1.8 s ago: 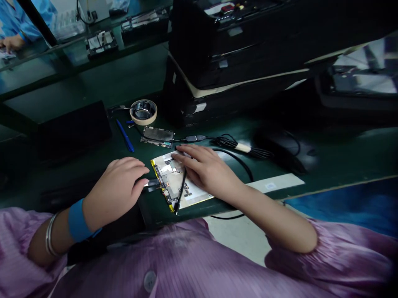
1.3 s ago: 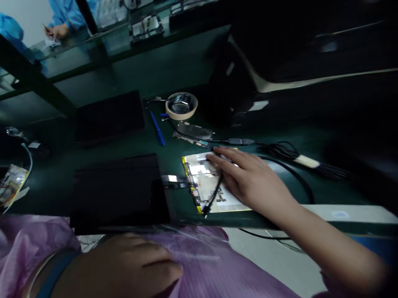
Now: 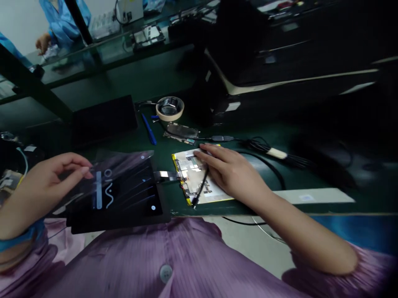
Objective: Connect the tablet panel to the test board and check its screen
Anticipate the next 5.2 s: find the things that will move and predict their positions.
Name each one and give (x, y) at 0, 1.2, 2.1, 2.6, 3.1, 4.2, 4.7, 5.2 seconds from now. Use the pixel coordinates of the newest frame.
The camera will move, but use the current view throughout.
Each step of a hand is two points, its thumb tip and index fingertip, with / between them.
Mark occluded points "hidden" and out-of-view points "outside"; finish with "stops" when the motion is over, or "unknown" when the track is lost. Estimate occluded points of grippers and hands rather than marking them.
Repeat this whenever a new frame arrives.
clear protective film: (112, 180) (96, 166) (119, 203) (133, 208) (109, 201) (110, 171) (116, 177) (117, 180)
left hand: (91, 167)/(87, 167) (27, 194)/(31, 186) (55, 217)/(66, 217) (67, 213)/(72, 216) outside (50, 203)/(56, 202) (69, 202)/(67, 194) (73, 198)/(72, 190)
right hand: (205, 162)/(193, 153) (129, 212)/(108, 213) (92, 226)/(103, 216) (72, 259)/(115, 229) (124, 166)/(141, 173) (132, 190)/(133, 177) (147, 186)/(139, 171) (150, 185)/(142, 168)

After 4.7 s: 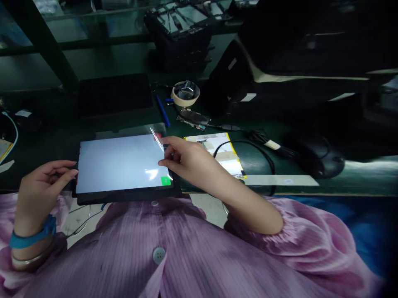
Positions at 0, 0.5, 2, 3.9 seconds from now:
clear protective film: (121, 156) (121, 159) (122, 162) (131, 155)
stack of black tablet frames: (180, 35) (180, 35) (180, 35) (124, 43)
left hand: (77, 172)/(73, 164) (81, 168)/(79, 161) (86, 166)/(84, 159) (112, 23)/(119, 34)
right hand: (162, 162)/(156, 146) (164, 162)/(157, 144) (197, 180)/(180, 174) (144, 8)/(134, 33)

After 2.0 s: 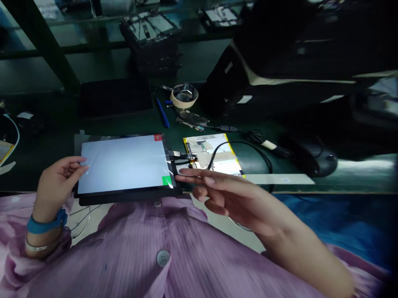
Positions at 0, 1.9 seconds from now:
clear protective film: (123, 163) (131, 156)
stack of black tablet frames: (152, 43) (125, 48)
left hand: (88, 167)/(86, 160) (113, 29)/(119, 38)
right hand: (198, 179)/(182, 174) (144, 15)/(134, 39)

